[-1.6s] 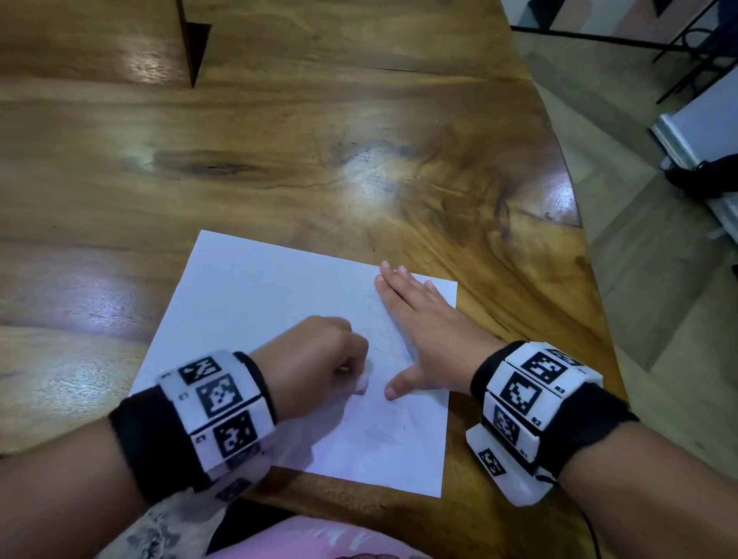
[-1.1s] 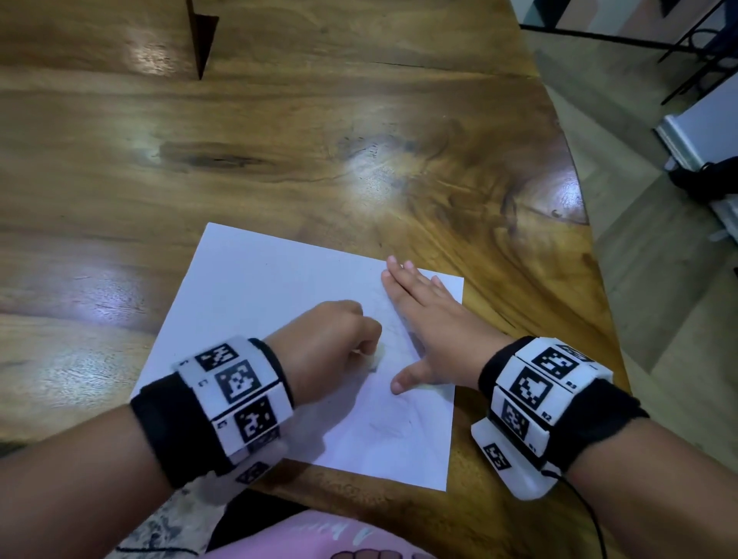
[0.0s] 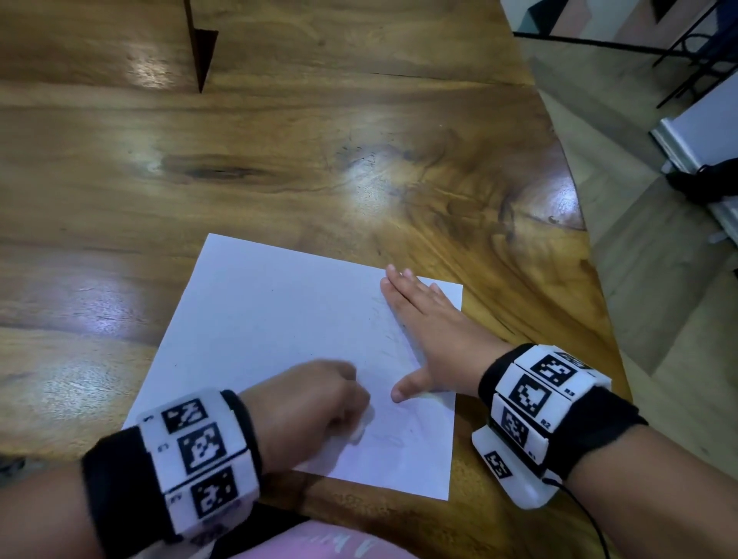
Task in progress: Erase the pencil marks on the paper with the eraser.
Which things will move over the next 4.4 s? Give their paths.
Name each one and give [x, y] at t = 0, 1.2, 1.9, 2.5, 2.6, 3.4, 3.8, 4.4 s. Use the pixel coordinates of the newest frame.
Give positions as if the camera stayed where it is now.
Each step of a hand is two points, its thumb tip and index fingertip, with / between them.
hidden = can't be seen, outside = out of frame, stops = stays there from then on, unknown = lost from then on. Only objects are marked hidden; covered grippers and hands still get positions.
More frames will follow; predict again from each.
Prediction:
white eraser: [356, 432] [365, 315] [354, 327] [357, 284] [352, 299] [357, 332] [370, 324] [367, 321]
left hand: [350, 412]/[350, 424] [367, 314]/[362, 307] [360, 323]/[349, 318] [364, 280]/[357, 275] [357, 296]/[347, 293] [362, 324]/[356, 325] [374, 313]/[374, 312] [371, 316]/[366, 313]

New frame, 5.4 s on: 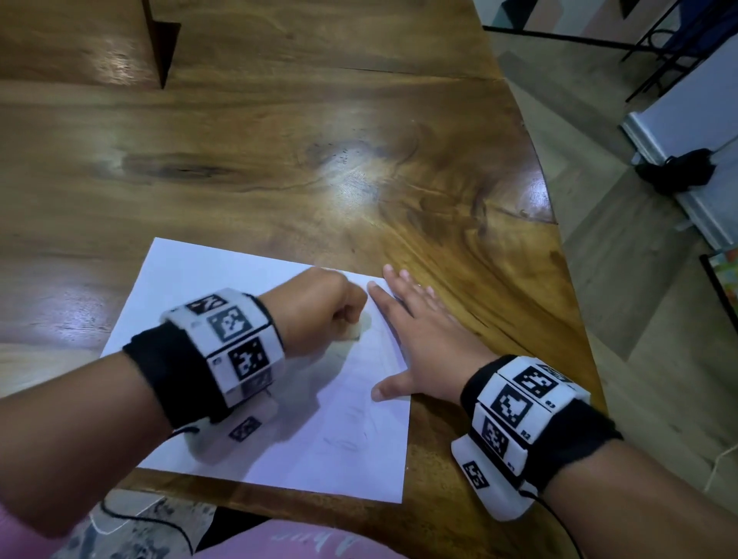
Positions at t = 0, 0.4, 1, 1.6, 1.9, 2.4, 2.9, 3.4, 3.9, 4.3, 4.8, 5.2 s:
white eraser: [351, 332] [350, 324] [366, 320] [374, 292] [377, 291] [375, 336] [384, 297] [367, 301] [352, 364] [335, 382] [338, 373] [346, 345]
left hand: [352, 319]/[346, 321] [352, 318]/[351, 312] [368, 310]/[367, 310] [379, 287]/[375, 285] [385, 286]/[379, 282] [379, 323]/[380, 323] [389, 295]/[383, 291] [369, 298]/[362, 297] [360, 358]/[354, 351] [331, 375]/[325, 377] [330, 359]/[332, 363] [351, 340]/[347, 340]
right hand: [364, 394]/[364, 275] [380, 402]/[389, 275] [377, 400]/[388, 274] [378, 400]/[388, 273] [378, 400]/[389, 274] [379, 403]/[388, 274] [377, 401]/[389, 272] [378, 399]/[389, 273] [377, 400]/[390, 274] [374, 406]/[391, 273] stops

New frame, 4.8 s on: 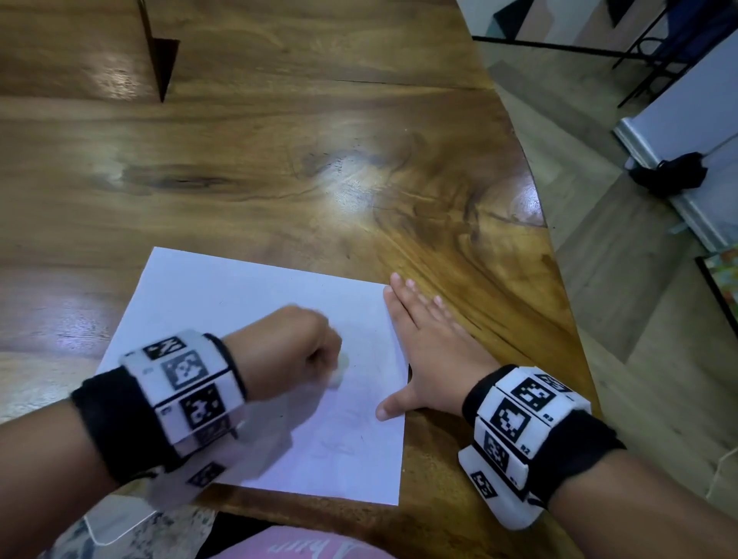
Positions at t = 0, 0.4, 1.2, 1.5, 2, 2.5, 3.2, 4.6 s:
white eraser: [334, 377] [341, 349] [344, 330] [344, 384] [374, 328] [378, 381] [369, 343] [335, 422]
left hand: [327, 363]/[328, 367] [346, 344]/[342, 344] [353, 325]/[341, 324] [339, 373]/[340, 377] [379, 316]/[375, 312] [382, 369]/[379, 371] [372, 335]/[368, 335] [325, 411]/[331, 413]

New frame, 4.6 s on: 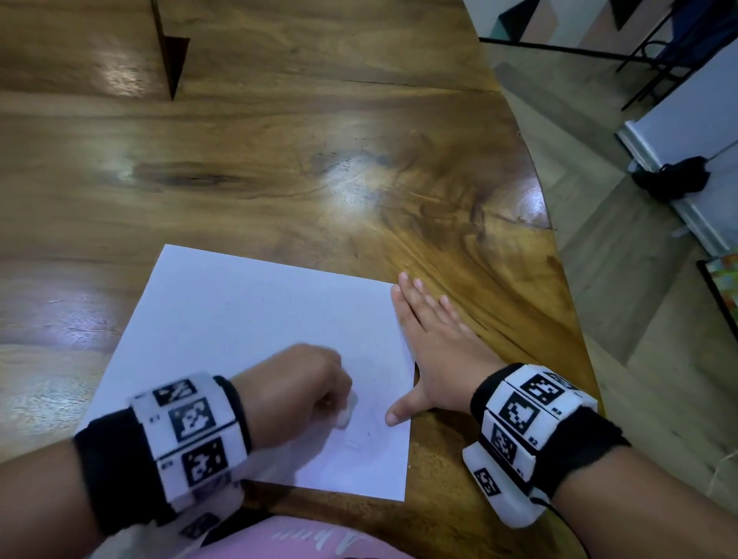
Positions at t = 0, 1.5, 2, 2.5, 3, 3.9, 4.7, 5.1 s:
white eraser: [343, 417] [366, 369] [367, 345] [359, 348] [359, 334] [389, 342] [378, 360] [386, 385]
white sheet of paper: [274, 364] [274, 364] [274, 364] [275, 366] [270, 358] [267, 338] stops
left hand: [334, 406]/[339, 409] [374, 367]/[371, 358] [371, 343]/[372, 332] [364, 344]/[365, 333] [360, 330]/[363, 318] [392, 337]/[388, 332] [381, 354]/[377, 350] [386, 373]/[382, 374]
right hand: [380, 423]/[395, 280] [381, 393]/[390, 294] [374, 422]/[391, 289] [378, 334]/[399, 277] [380, 293]/[392, 292] [380, 423]/[396, 289] [378, 429]/[392, 292] [379, 429]/[392, 293]

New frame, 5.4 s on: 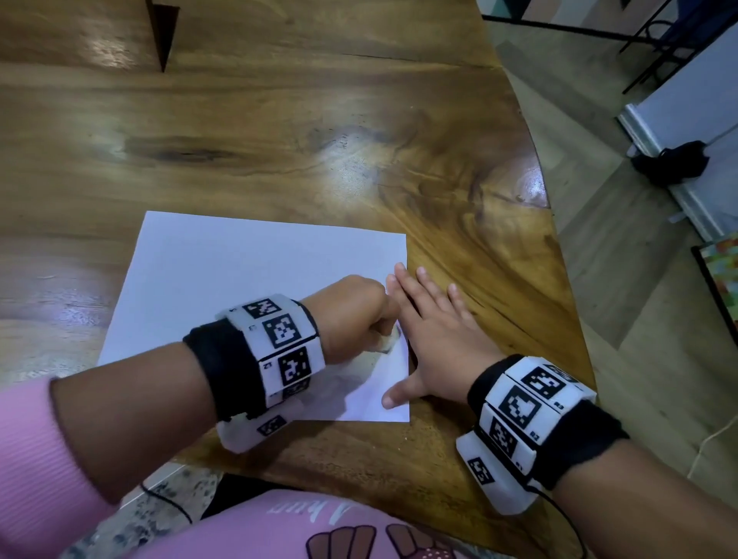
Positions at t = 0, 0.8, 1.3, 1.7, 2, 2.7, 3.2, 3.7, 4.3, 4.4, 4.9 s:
white eraser: [387, 342] [364, 315] [340, 382] [333, 390] [372, 379] [338, 345] [350, 377] [378, 381] [368, 351] [370, 346] [350, 397]
left hand: [390, 336]/[383, 335] [371, 309]/[365, 308] [334, 370]/[335, 377] [336, 370]/[339, 375] [367, 368]/[368, 371] [336, 344]/[334, 344] [344, 371]/[342, 379] [375, 375]/[368, 381] [368, 343]/[367, 342] [371, 336]/[370, 338] [346, 383]/[345, 387]

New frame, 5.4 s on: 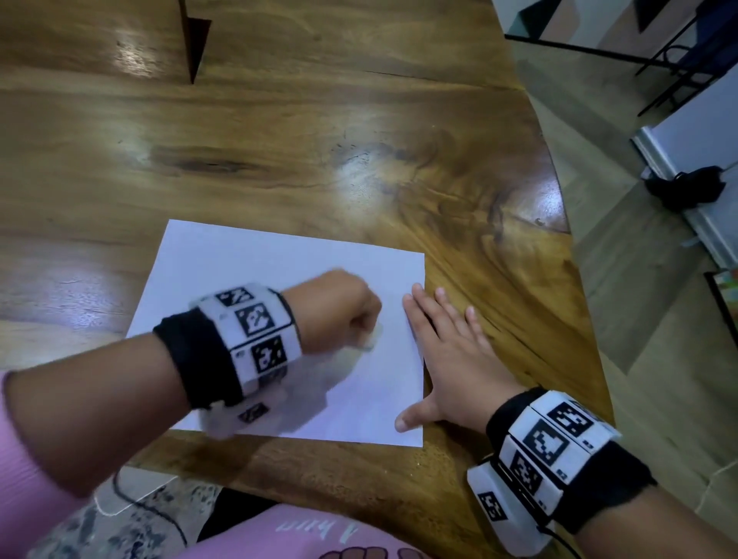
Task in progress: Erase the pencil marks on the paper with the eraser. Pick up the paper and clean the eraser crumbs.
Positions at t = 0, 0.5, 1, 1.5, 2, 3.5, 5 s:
white eraser: [367, 340] [393, 313] [395, 348] [393, 357] [367, 400] [304, 194] [304, 194]
white sheet of paper: [281, 328] [281, 328] [281, 328] [281, 328] [281, 328] [282, 337] [259, 346]
left hand: [368, 334]/[368, 331] [397, 308]/[395, 304] [400, 332]/[395, 331] [402, 351]/[394, 348] [369, 385]/[359, 392] [211, 302]/[211, 241] [130, 330]/[123, 332]
right hand: [388, 427]/[407, 287] [388, 424]/[407, 287] [389, 426]/[406, 286] [389, 424]/[406, 286] [388, 427]/[407, 286] [375, 314]/[398, 256] [394, 313]/[397, 300]

